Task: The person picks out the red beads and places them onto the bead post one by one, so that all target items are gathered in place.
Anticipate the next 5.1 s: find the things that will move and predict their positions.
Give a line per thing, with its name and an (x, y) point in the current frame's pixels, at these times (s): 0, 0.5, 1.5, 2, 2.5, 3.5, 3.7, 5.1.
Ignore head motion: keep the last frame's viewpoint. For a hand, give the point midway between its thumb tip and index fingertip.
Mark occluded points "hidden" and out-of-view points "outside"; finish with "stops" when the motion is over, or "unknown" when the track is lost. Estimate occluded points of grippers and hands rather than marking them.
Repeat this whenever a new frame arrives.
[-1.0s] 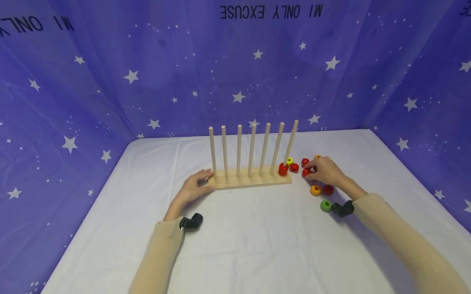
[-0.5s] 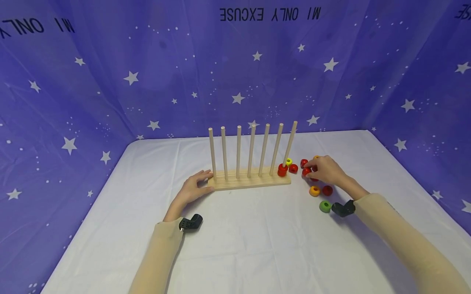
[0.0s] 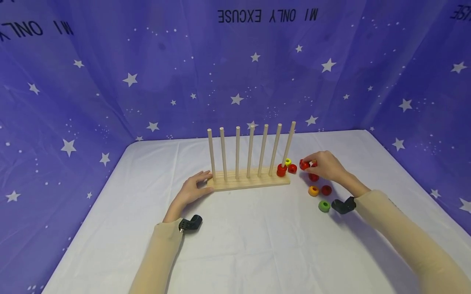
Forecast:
red wooden bead: (305, 166) (304, 157) (304, 143) (304, 135) (305, 129) (299, 120) (297, 119) (294, 121)
right hand: (305, 167) (304, 157) (304, 143) (304, 136) (305, 130) (299, 120) (297, 120) (294, 121)

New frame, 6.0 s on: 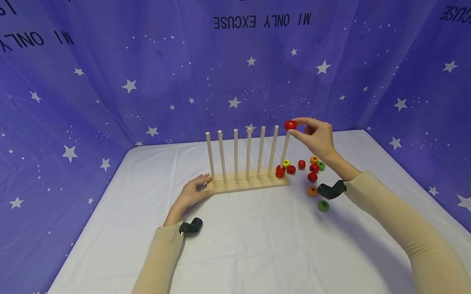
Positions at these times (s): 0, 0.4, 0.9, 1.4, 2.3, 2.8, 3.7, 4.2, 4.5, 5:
red wooden bead: (291, 125) (290, 127) (290, 129) (289, 132) (287, 139) (286, 143) (284, 154) (284, 157) (283, 161) (282, 163)
right hand: (292, 126) (290, 128) (290, 130) (290, 133) (288, 140) (287, 144) (284, 155) (284, 159) (283, 162) (283, 164)

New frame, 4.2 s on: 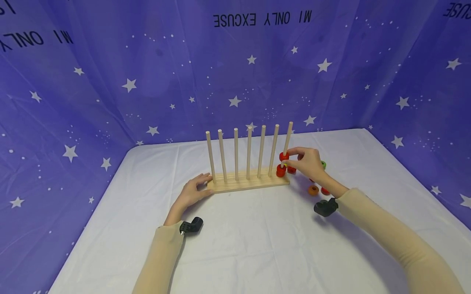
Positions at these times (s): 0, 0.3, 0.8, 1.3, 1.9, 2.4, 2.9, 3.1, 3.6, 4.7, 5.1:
red wooden bead: (291, 170) (291, 170) (291, 170) (291, 170) (291, 170) (292, 168) (293, 168) (294, 170) (295, 171) (297, 166) (298, 158)
right hand: (284, 158) (283, 161) (284, 164) (284, 165) (291, 166) (292, 168) (293, 168) (294, 170) (294, 171) (297, 166) (298, 160)

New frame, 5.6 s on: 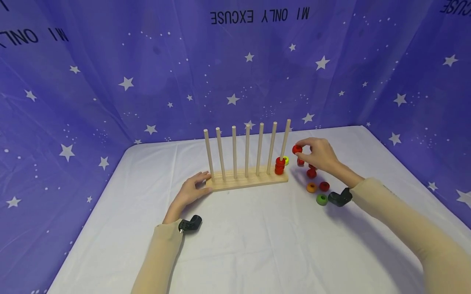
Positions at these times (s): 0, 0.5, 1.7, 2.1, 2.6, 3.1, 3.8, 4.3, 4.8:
red wooden bead: (297, 149) (299, 144) (298, 127) (297, 122) (296, 118) (293, 117) (289, 119) (290, 120) (289, 123)
right hand: (296, 151) (298, 146) (297, 127) (297, 122) (295, 119) (291, 117) (289, 118) (288, 120) (287, 123)

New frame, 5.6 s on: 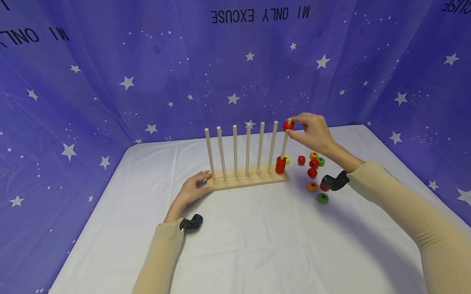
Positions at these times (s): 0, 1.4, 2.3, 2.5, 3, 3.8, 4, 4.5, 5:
red wooden bead: (288, 126) (285, 140) (282, 149) (282, 150) (282, 153) stops
right hand: (287, 127) (283, 142) (280, 151) (280, 151) (279, 154) (279, 158) stops

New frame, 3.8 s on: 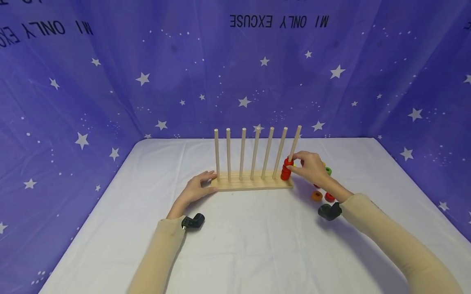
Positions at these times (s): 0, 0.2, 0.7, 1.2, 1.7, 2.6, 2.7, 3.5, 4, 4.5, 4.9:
right hand: (287, 164) (288, 164) (288, 164) (289, 165) (299, 167) (315, 180) (315, 180) (318, 183) (319, 184) stops

